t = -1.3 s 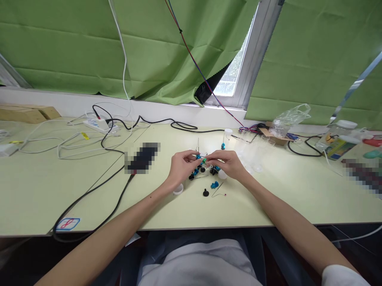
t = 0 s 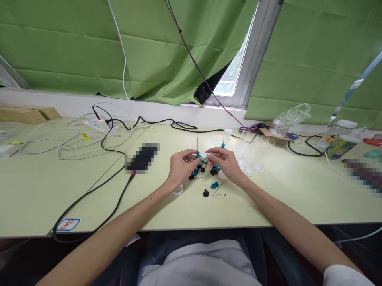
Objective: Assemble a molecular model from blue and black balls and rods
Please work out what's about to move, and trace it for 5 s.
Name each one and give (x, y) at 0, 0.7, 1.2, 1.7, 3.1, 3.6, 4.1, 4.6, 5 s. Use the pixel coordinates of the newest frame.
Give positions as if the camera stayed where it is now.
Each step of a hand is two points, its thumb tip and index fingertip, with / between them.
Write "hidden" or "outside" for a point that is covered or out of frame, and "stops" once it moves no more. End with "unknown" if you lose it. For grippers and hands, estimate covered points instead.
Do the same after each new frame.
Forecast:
right hand: (209, 155)/(207, 154) (208, 156)/(208, 163) (208, 155)/(206, 155) (210, 155)/(205, 153) (211, 156)/(207, 152) (212, 156)/(207, 156) stops

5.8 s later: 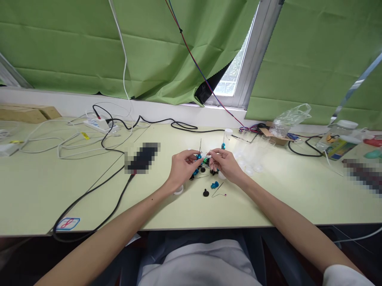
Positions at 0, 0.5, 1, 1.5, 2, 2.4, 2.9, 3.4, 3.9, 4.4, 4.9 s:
left hand: (204, 159)/(201, 154) (206, 158)/(201, 155) (204, 159)/(201, 154) (203, 158)/(200, 154) (204, 158)/(201, 153) (204, 157)/(200, 154) (204, 157)/(201, 154) (204, 159)/(201, 154) (208, 158)/(206, 156) (210, 162)/(206, 161) (211, 162)/(206, 161)
right hand: (210, 152)/(209, 156) (209, 155)/(206, 155) (209, 153)/(210, 165) (208, 155)/(210, 164) (208, 155)/(206, 156) (209, 158)/(204, 155) (210, 156)/(207, 156) (211, 153)/(210, 161) (213, 151)/(215, 163) (213, 151)/(218, 166) (214, 150)/(219, 165)

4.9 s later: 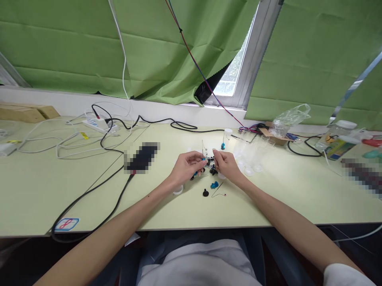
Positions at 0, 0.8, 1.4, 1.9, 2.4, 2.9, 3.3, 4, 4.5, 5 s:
blue model piece with thin rod: (204, 159) (204, 159) (203, 158) (201, 157) (204, 162) (205, 168) (201, 166) (198, 160) (198, 159) (198, 156)
left hand: (211, 162)/(206, 161) (210, 162)/(206, 161) (210, 161)/(205, 160) (208, 159)/(203, 159) (210, 165)/(209, 163) (210, 171)/(212, 170) (208, 168)/(206, 170) (204, 160)/(201, 162) (205, 160)/(201, 162) (204, 154)/(200, 157)
right hand: (213, 150)/(219, 165) (212, 149)/(220, 164) (213, 148)/(217, 164) (214, 148)/(215, 162) (210, 151)/(215, 166) (207, 154)/(214, 168) (211, 152)/(217, 162) (212, 164)/(213, 167) (212, 165)/(212, 168) (214, 153)/(214, 155)

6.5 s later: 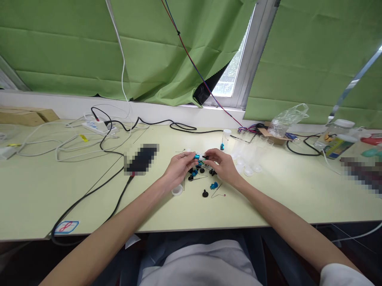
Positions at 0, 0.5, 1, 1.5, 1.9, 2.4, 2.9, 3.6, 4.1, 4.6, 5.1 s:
left hand: (196, 152)/(197, 154) (197, 154)/(198, 155) (198, 155)/(198, 155) (196, 157)/(197, 158) (197, 158)/(197, 160) (197, 159)/(197, 160) (197, 157)/(197, 159) (199, 155)/(197, 156) (201, 155)/(199, 155) (202, 154)/(198, 154) (206, 159)/(204, 152)
right hand: (204, 161)/(205, 155) (204, 161)/(203, 159) (204, 161)/(204, 158) (203, 163)/(203, 160) (203, 165)/(202, 162) (202, 162)/(203, 162) (202, 163)/(203, 161) (204, 159)/(205, 160) (208, 152)/(207, 163) (205, 156)/(206, 160) (210, 149)/(209, 161)

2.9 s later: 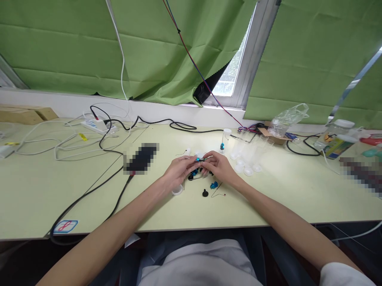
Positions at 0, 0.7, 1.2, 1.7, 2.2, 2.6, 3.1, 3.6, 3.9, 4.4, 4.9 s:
blue model piece with thin rod: (198, 160) (199, 158) (202, 157) (202, 155) (203, 153) (204, 152) (203, 157) (202, 159) stops
small black model piece: (202, 160) (203, 158) (206, 157) (206, 157) (209, 156) (210, 154) (208, 157) (206, 159) hidden hidden hidden
left hand: (197, 157)/(197, 158) (199, 154)/(197, 156) (201, 154)/(199, 154) (202, 153)/(198, 154) (206, 159)/(204, 151) (187, 148)/(190, 150) (195, 144)/(198, 155) (202, 163)/(201, 163) stops
right hand: (202, 163)/(203, 160) (204, 158)/(205, 159) (208, 152)/(207, 163) (205, 156)/(206, 159) (210, 148)/(209, 160) (211, 150)/(211, 159) (208, 154)/(208, 160) (206, 157)/(205, 160) (205, 158)/(205, 157) (205, 160)/(205, 159) (206, 156)/(211, 169)

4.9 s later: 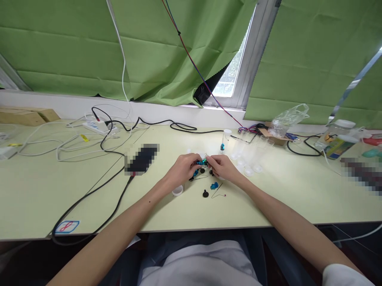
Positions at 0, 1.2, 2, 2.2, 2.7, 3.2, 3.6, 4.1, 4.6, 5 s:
right hand: (206, 156)/(211, 169) (207, 155)/(207, 162) (206, 157)/(210, 168) (206, 155)/(207, 165) (204, 159)/(207, 163) (206, 155)/(206, 160) (205, 159)/(206, 160) (206, 156)/(209, 164) (205, 161)/(206, 161) (205, 159)/(206, 162)

